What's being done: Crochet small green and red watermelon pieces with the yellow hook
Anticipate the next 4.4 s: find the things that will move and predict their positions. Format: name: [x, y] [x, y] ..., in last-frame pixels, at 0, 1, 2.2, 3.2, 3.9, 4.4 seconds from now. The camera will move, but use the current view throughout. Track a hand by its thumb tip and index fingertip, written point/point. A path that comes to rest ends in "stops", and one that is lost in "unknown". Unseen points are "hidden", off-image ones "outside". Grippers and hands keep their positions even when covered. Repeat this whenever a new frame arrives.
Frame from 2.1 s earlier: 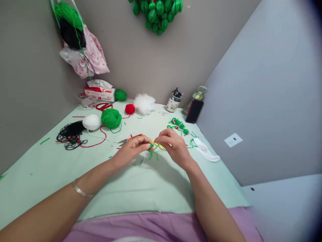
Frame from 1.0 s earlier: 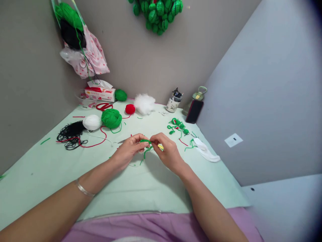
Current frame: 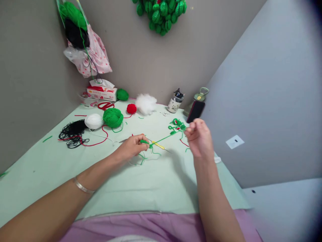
small green and red crocheted watermelon piece: [145, 143] [143, 138] [138, 134] [149, 142] [151, 144] [151, 144]
thin sewing needle threaded with green yarn: [189, 126] [158, 141] [148, 161] [166, 140] [159, 144] [157, 145]
left hand: [149, 147]/[148, 147] [150, 140]/[148, 141] [142, 134]/[139, 135] [152, 145]/[153, 143] [154, 146]/[154, 145] [154, 146]/[155, 145]
right hand: [196, 121]/[195, 124] [159, 139]/[160, 142] [146, 168]/[150, 171] [167, 137]/[167, 137] [163, 143]/[160, 145] [161, 144]/[158, 146]

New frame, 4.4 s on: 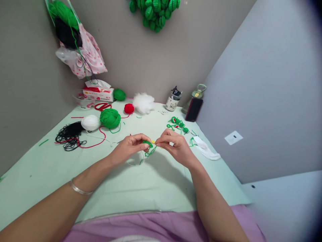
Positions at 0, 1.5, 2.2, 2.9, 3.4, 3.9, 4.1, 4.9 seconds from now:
small green and red crocheted watermelon piece: [147, 144] [141, 145] [149, 148] [148, 147] [148, 147] [149, 148] [149, 148] [150, 152]
thin sewing needle threaded with green yarn: [154, 144] [174, 132] [171, 129] [156, 143] [157, 143] [157, 144] [156, 144] [156, 147]
left hand: [150, 145]/[152, 144] [144, 149]/[142, 148] [152, 151]/[151, 148] [151, 149]/[151, 148] [151, 150]/[151, 148] [151, 150]/[152, 148] [151, 150]/[152, 148] [152, 154]/[154, 153]
right hand: [158, 143]/[155, 145] [177, 125]/[174, 130] [174, 127]/[172, 128] [162, 141]/[157, 144] [162, 141]/[157, 144] [162, 141]/[157, 145] [162, 142]/[157, 145] [160, 145]/[156, 148]

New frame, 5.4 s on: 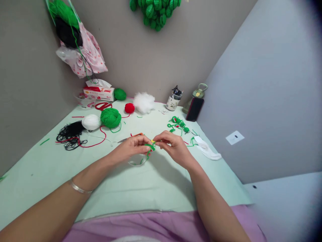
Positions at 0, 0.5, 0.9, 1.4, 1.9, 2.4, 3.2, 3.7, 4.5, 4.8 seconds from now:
small green and red crocheted watermelon piece: [150, 147] [144, 148] [141, 149] [150, 148] [152, 149] [152, 149] [148, 148] [148, 150] [148, 151] [148, 146]
thin sewing needle threaded with green yarn: [154, 143] [184, 128] [207, 116] [192, 122] [159, 144] [157, 145] [149, 146] [153, 140] [206, 121] hidden
left hand: [152, 148]/[151, 148] [148, 151]/[147, 150] [140, 153]/[140, 150] [151, 150]/[152, 147] [151, 149]/[154, 148] [151, 149]/[155, 149] [152, 147]/[152, 149] [151, 149]/[149, 150] [150, 151]/[147, 151] [150, 144]/[147, 146]
right hand: [156, 143]/[153, 144] [150, 149]/[146, 151] [206, 118]/[205, 120] [195, 120]/[195, 119] [163, 142]/[159, 144] [162, 143]/[158, 145] [153, 148]/[148, 149] [158, 139]/[155, 142] [210, 117]/[209, 120] [165, 134]/[159, 133]

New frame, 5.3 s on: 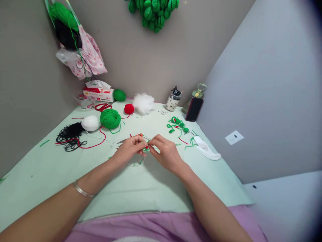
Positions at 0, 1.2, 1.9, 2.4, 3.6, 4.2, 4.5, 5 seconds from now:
thin sewing needle threaded with green yarn: hidden [163, 134] [157, 139] [155, 141] [147, 144] [229, 118] [195, 123] hidden
left hand: [150, 142]/[145, 146] [152, 149]/[151, 148] [149, 146]/[152, 145] [150, 147]/[152, 147] [151, 147]/[149, 148] [150, 153]/[146, 150] [151, 151]/[152, 147] [151, 148]/[152, 145]
right hand: [152, 145]/[148, 146] [166, 133]/[164, 134] [161, 140]/[157, 142] [159, 140]/[156, 143] [150, 147]/[145, 147] [227, 117]/[225, 122] [206, 119]/[208, 113] [155, 149]/[154, 147]

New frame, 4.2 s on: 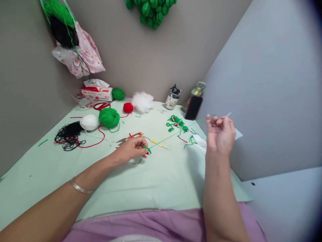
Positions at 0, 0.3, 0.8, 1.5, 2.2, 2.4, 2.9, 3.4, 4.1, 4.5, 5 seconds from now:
small green and red crocheted watermelon piece: [147, 151] [151, 148] [151, 145] [149, 143] [151, 146] [150, 146] [151, 148] [151, 148] [149, 144] [148, 150] [147, 150]
thin sewing needle threaded with green yarn: [228, 116] [194, 122] hidden hidden [156, 139] [155, 139] [153, 142] [155, 141] [160, 139] [163, 137] [223, 113]
left hand: [149, 152]/[146, 149] [151, 150]/[151, 145] [150, 146]/[151, 144] [148, 144]/[149, 142] [150, 145]/[151, 144] [150, 145]/[151, 144] [150, 147]/[152, 147] [150, 147]/[152, 148] [149, 142]/[150, 143] [149, 149]/[147, 149] [150, 150]/[147, 149]
right hand: [226, 115]/[224, 120] [205, 117]/[207, 111] [154, 147]/[153, 145] [158, 141]/[149, 136] [162, 137]/[156, 140] [161, 137]/[156, 140] [159, 140]/[153, 142] [161, 138]/[155, 141] [151, 146]/[145, 142] [163, 135]/[160, 137] [227, 116]/[226, 118]

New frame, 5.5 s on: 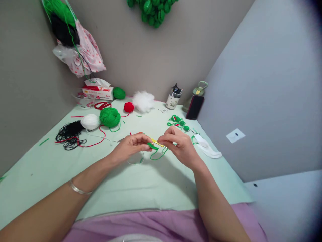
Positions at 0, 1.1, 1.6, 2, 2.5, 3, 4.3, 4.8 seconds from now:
small green and red crocheted watermelon piece: [152, 147] [152, 150] [152, 151] [152, 148] [149, 152] [149, 148] [145, 144] [145, 144]
thin sewing needle threaded with green yarn: [157, 142] [156, 144] [155, 145] [153, 143] [149, 145] [191, 122] [162, 137] [156, 142]
left hand: [152, 147]/[153, 145] [153, 149]/[154, 148] [152, 149]/[154, 148] [153, 147]/[151, 146] [153, 147]/[152, 149] [150, 146]/[148, 147] [148, 139]/[149, 145] [148, 139]/[150, 144]
right hand: [162, 141]/[157, 143] [160, 143]/[156, 146] [159, 144]/[155, 146] [154, 142]/[152, 144] [152, 146]/[149, 148] [196, 118]/[196, 122] [165, 137]/[162, 138] [160, 143]/[157, 147]

